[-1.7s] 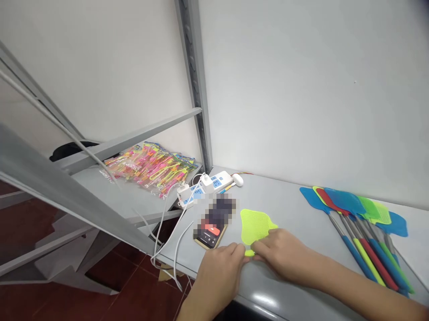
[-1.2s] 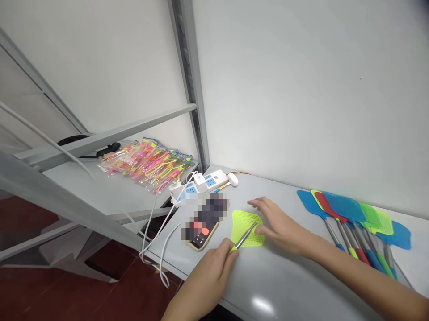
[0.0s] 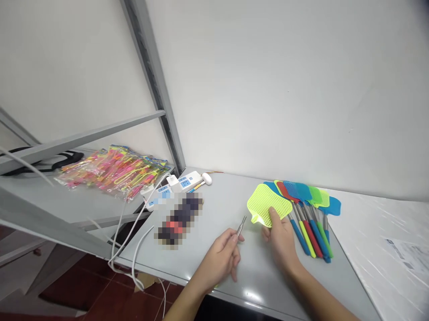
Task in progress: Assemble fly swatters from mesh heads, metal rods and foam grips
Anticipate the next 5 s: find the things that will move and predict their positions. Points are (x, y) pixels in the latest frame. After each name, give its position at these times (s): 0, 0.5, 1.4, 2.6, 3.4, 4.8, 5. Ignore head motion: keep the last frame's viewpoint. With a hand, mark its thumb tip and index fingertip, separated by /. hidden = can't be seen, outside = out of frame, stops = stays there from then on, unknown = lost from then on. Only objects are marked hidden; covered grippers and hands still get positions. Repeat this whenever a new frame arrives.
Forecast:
neon yellow mesh swatter head: (268, 205) (267, 204) (267, 201) (308, 221) (316, 204) outside outside
telescopic metal rod: (241, 227) (245, 230) (249, 228) (292, 251) (275, 239) (338, 234) (341, 231)
neon yellow foam grip: hidden hidden (229, 265) hidden (230, 286) hidden hidden
left hand: (240, 235)/(245, 240) (242, 236)/(247, 243) (248, 230)/(254, 240) (296, 255)/(295, 275) (268, 246)/(265, 266) (267, 252)/(263, 264) (250, 246)/(247, 258)
right hand: (271, 209)/(269, 224) (266, 207)/(266, 226) (267, 204)/(268, 224) (295, 233)/(303, 251) (290, 222)/(285, 230) (345, 228)/(331, 234) (357, 223)/(343, 227)

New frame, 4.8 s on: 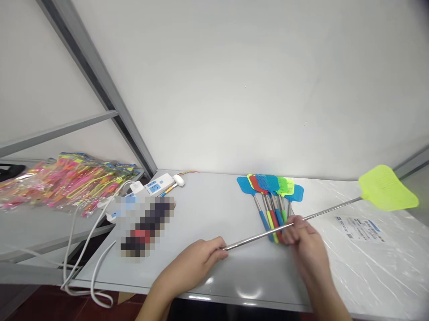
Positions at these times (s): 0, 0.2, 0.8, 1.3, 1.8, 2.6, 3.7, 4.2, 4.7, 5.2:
neon yellow mesh swatter head: (387, 189) (395, 189) (384, 200) (375, 209) (370, 224) hidden hidden (350, 215) (303, 213) (284, 218)
telescopic metal rod: (288, 225) (289, 222) (303, 219) (292, 223) (290, 230) (290, 238) (281, 227) (279, 225) (239, 223) (243, 224)
neon yellow foam grip: hidden hidden (164, 252) (189, 227) (188, 228) (194, 231) (168, 235) (206, 232) (187, 230) (216, 228)
left hand: (227, 252)/(225, 263) (211, 249)/(209, 261) (215, 243)/(214, 254) (190, 225)/(190, 226) (170, 224)/(179, 223) (174, 228)/(181, 225) (155, 226)/(155, 240) (191, 221)/(196, 234) (173, 220)/(174, 234) (199, 218)/(204, 235)
right hand: (294, 218)/(285, 225) (303, 213)/(295, 217) (268, 226)/(262, 227) (272, 221)/(265, 222) (286, 225)/(278, 228) (297, 231)/(288, 235) (327, 218)/(312, 223) (277, 220)/(261, 222) (296, 210)/(279, 203) (267, 215)/(253, 206)

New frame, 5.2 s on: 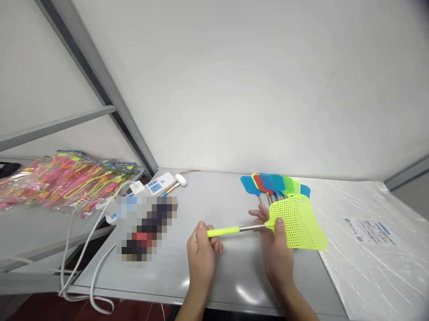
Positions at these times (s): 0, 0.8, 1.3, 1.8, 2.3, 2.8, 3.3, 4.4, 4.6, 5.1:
neon yellow mesh swatter head: (297, 223) (310, 167) (282, 181) (284, 180) (280, 185) (267, 194) (245, 203) (243, 199) stops
telescopic metal rod: (251, 228) (311, 197) (286, 199) (287, 199) (268, 200) (251, 207) (225, 199) (219, 194) stops
neon yellow foam grip: (223, 232) (313, 217) (289, 216) (291, 218) (254, 209) (222, 201) (195, 194) (199, 191) stops
bunch of colorful fly swatters: (273, 192) (273, 192) (273, 192) (273, 192) (269, 198) (251, 208) (225, 202) (224, 195) stops
blue fly swatter: (275, 189) (275, 189) (275, 189) (275, 189) (273, 194) hidden hidden (221, 187) stops
left hand: (203, 221)/(210, 239) (267, 220)/(258, 237) (261, 215)/(259, 224) (265, 218)/(265, 213) (272, 203)/(255, 190) (254, 214)/(255, 198) (222, 203)/(235, 195) (225, 232)/(233, 214) (228, 246)/(230, 226) (232, 247)/(231, 226)
right hand: (277, 218)/(261, 208) (305, 213)/(310, 205) (292, 209)/(288, 205) (294, 218)/(295, 211) (265, 237)/(267, 213) (259, 266)/(247, 251) (247, 224)/(250, 200) (254, 246)/(261, 224) (256, 257)/(265, 234) (255, 257)/(259, 233)

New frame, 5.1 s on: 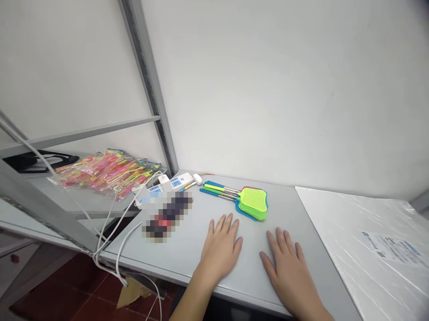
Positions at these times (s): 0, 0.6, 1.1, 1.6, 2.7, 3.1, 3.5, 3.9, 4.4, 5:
neon yellow mesh swatter head: (253, 199) (253, 199) (253, 199) (253, 199) (282, 174) (281, 200) (276, 202) (282, 209) (281, 210) (283, 213)
telescopic metal rod: (231, 193) (231, 193) (231, 193) hidden hidden hidden (256, 223) hidden hidden hidden
neon yellow foam grip: (214, 188) (214, 188) (214, 188) (214, 188) (221, 202) (237, 245) (239, 240) (236, 239) (231, 234) hidden
left hand: (240, 237)/(240, 220) (242, 241)/(241, 225) (239, 236)/(240, 221) (245, 202)/(240, 186) (256, 189)/(253, 189) (267, 216)/(272, 217) (264, 217)/(271, 222) (267, 221)/(272, 231) (267, 219)/(264, 233) (266, 219)/(262, 233)
right hand: (263, 252)/(268, 232) (265, 255)/(268, 235) (264, 256)/(267, 235) (264, 258)/(266, 237) (278, 246)/(277, 227) (293, 203)/(286, 202) (283, 209)/(282, 211) (291, 201)/(294, 210) (285, 204)/(284, 211) (285, 210)/(275, 205)

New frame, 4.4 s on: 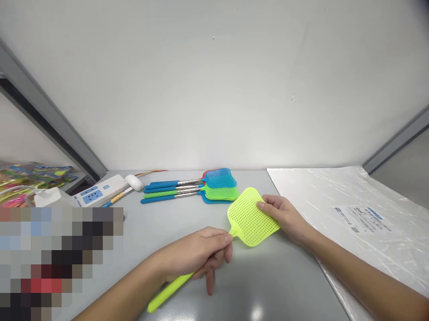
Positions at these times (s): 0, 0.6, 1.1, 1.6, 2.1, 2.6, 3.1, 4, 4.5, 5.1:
neon yellow mesh swatter head: (253, 217) (257, 222) (256, 223) (255, 227) (263, 224) (287, 230) (241, 231) (172, 271) (114, 262) (115, 256)
telescopic metal rod: hidden hidden (223, 237) (219, 242) (224, 244) (230, 247) (216, 234) (131, 277) (90, 291) (144, 218)
neon yellow foam grip: (171, 290) hidden hidden (154, 270) (149, 264) (145, 259) (141, 253) hidden hidden (162, 267)
left hand: (234, 236)/(231, 262) (233, 236)/(230, 258) (227, 238)/(214, 260) (222, 243)/(210, 265) (228, 241)/(220, 256) (220, 241)/(204, 259) (212, 238)/(208, 245) (129, 286)/(142, 289) (83, 309)/(105, 298) (143, 198)/(157, 208)
right hand: (258, 203)/(257, 213) (259, 214)/(245, 206) (256, 216)/(244, 218) (256, 224)/(244, 223) (253, 231)/(246, 222) (285, 229)/(278, 219) (243, 235)/(238, 216) (194, 283)/(157, 285) (135, 280)/(119, 283) (176, 265)/(172, 261)

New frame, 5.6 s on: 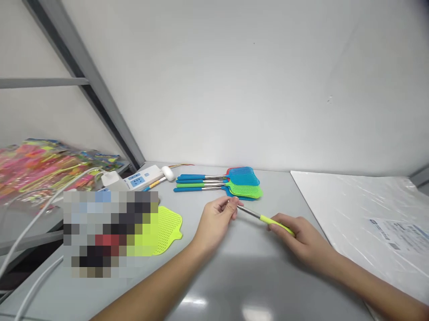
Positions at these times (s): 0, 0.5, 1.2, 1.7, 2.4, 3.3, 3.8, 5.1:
telescopic metal rod: (247, 211) (257, 214) (260, 260) outside (218, 211) (209, 212) stops
neon yellow foam grip: (277, 226) (281, 226) (277, 252) (273, 276) (217, 230) (215, 212) (216, 216) (216, 216)
blue fly swatter: (217, 177) (217, 177) (217, 177) (217, 177) (217, 177) (217, 177) (213, 179) (319, 277)
left hand: (237, 196)/(240, 206) (247, 211)/(247, 215) (263, 249)/(261, 253) (255, 287)/(237, 295) (209, 205)/(211, 208) (212, 213)/(211, 209) (208, 217)/(208, 213) (271, 278)/(255, 273)
right hand: (271, 226)/(271, 237) (275, 228)/(276, 235) (278, 252)/(290, 274) (286, 281)/(294, 282) (223, 236)/(214, 231) (220, 203)/(223, 206) (218, 176)/(219, 177) (289, 278)/(286, 279)

